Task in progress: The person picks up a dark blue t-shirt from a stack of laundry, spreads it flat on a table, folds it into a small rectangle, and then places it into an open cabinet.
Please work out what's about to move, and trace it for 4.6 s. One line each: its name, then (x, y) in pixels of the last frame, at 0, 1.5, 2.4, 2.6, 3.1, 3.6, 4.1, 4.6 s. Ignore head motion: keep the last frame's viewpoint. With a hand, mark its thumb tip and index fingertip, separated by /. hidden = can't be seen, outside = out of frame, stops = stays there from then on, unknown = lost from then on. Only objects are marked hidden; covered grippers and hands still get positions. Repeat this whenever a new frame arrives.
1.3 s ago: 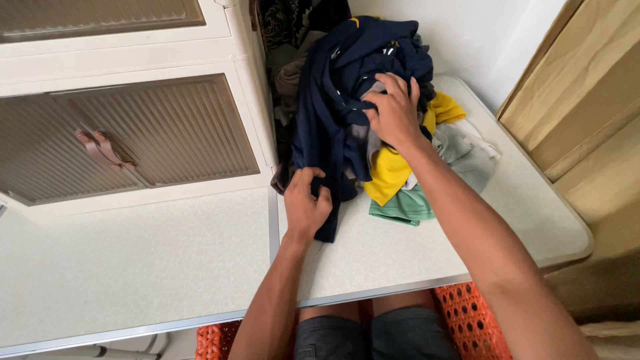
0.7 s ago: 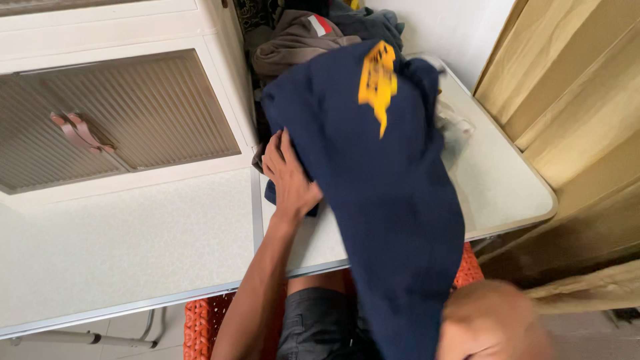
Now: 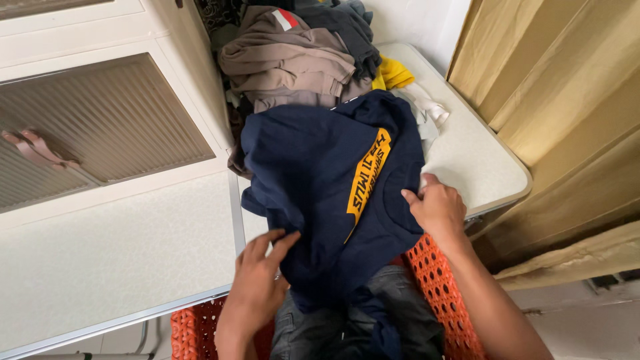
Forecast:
dark blue printed long-sleeve shirt: (330, 190) (289, 267) (289, 267) (289, 267) (289, 267) (304, 286) (313, 270) (319, 225)
pile of mixed laundry: (315, 62) (304, 72) (291, 43) (296, 39) (282, 75) stops
left hand: (288, 275)/(296, 230) (290, 184)/(285, 140) (292, 137)/(289, 118) (289, 137)/(286, 111) (340, 239)/(331, 190) (307, 204)/(315, 174) (311, 207)/(320, 125) (397, 289)/(399, 243)
right hand: (405, 193)/(427, 177) (347, 174)/(377, 115) (320, 120)/(351, 78) (322, 122)/(354, 79) (329, 193)/(333, 157) (321, 262)/(315, 232) (329, 186)/(329, 187) (397, 34)/(390, 53)

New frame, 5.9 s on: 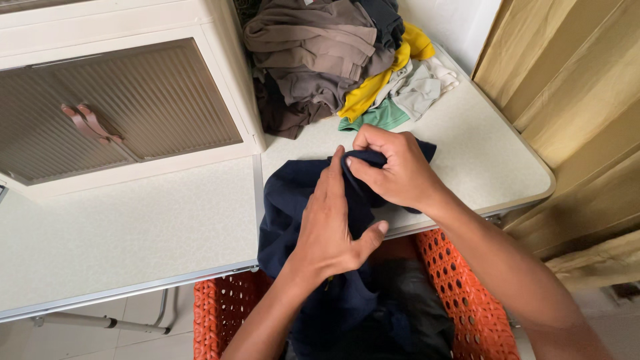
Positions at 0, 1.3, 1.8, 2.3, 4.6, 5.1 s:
dark blue printed long-sleeve shirt: (315, 240) (272, 204) (277, 201) (232, 199) (328, 249) (340, 288)
left hand: (383, 224)/(334, 150) (127, 162)/(145, 152) (165, 154)/(179, 148) (93, 163)/(106, 151) outside (1, 235)/outside
right hand: (350, 160)/(362, 157) (391, 137)/(382, 124) unknown

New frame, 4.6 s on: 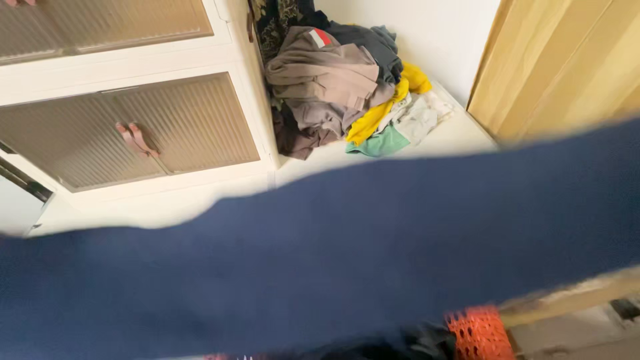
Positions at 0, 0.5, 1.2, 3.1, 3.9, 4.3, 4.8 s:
dark blue printed long-sleeve shirt: (330, 255) (335, 291) (321, 225) (317, 225) (308, 215) (303, 210) (304, 208)
left hand: outside (23, 227)/(14, 196) (156, 200)/(168, 180) (192, 191)/(172, 187) (172, 197)/(184, 176) (167, 195)/(176, 183) (159, 198)/(171, 182)
right hand: (573, 4)/outside (521, 110)/(524, 108) (420, 121)/(442, 118) (449, 201)/(466, 190) (178, 177)/(159, 171) (199, 180)/(178, 182) (187, 168)/(198, 156)

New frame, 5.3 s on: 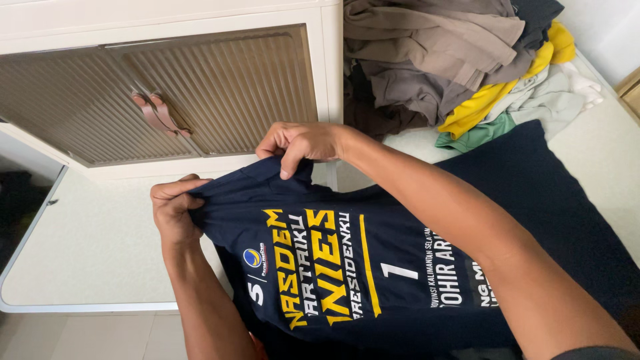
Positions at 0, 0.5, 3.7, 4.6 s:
dark blue printed long-sleeve shirt: (395, 245) (397, 250) (389, 236) (377, 250)
left hand: (199, 205)/(210, 180) (188, 204)/(198, 177) (227, 156)/(220, 147) (164, 176)/(163, 180)
right hand: (288, 177)/(290, 171) (351, 151)/(348, 142) (589, 21)/(600, 1) (621, 252)/(615, 220)

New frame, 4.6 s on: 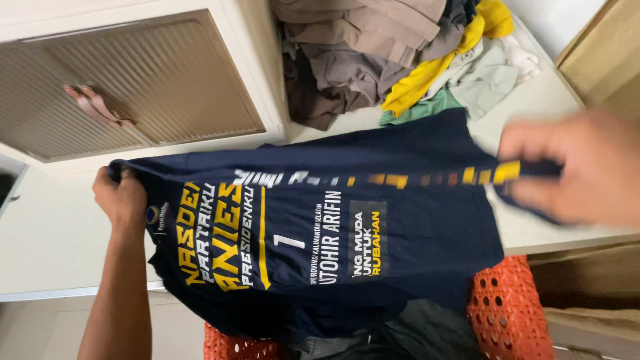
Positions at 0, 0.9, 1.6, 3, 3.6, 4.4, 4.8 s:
dark blue printed long-sleeve shirt: (315, 220) (320, 224) (333, 198) (345, 209) (340, 214) (335, 215) (322, 216)
left hand: (125, 167)/(126, 171) (150, 185)/(152, 178) (153, 173)/(150, 168) (131, 251)/(160, 241) (169, 356)/(182, 351) (164, 160)/(160, 166) (146, 169)/(146, 170)
right hand: (509, 201)/(506, 174) (466, 107)/(472, 97) (501, 60)/(503, 50) (509, 108)/(500, 97) (494, 145)/(502, 151) (484, 116)/(498, 117) (476, 136)/(484, 135)

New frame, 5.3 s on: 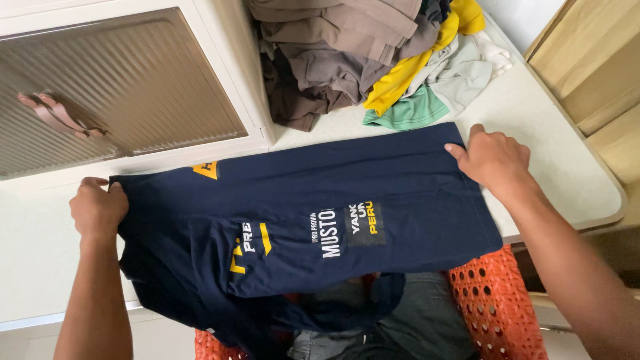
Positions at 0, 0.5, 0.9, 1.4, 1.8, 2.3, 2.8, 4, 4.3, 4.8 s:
dark blue printed long-sleeve shirt: (305, 215) (301, 217) (284, 215) (291, 225) (289, 222) (286, 223) (289, 223) (292, 220) (287, 220) (294, 219)
left hand: (115, 186)/(104, 185) (114, 193)/(101, 195) (96, 199)/(90, 195) (209, 269)/(198, 265) (183, 268)/(170, 269) (150, 279)/(157, 276) (178, 277)/(178, 275) (178, 294)/(157, 257) (171, 311)/(140, 270) (174, 354)/(153, 321)
right hand: (450, 143)/(476, 143) (410, 153)/(410, 125) (367, 212)/(367, 201) (246, 327)/(250, 306) (238, 315)/(247, 302) (267, 291)/(268, 298) (251, 327)/(230, 306) (268, 334)/(252, 321) (267, 350)/(247, 325) outside/(246, 345)

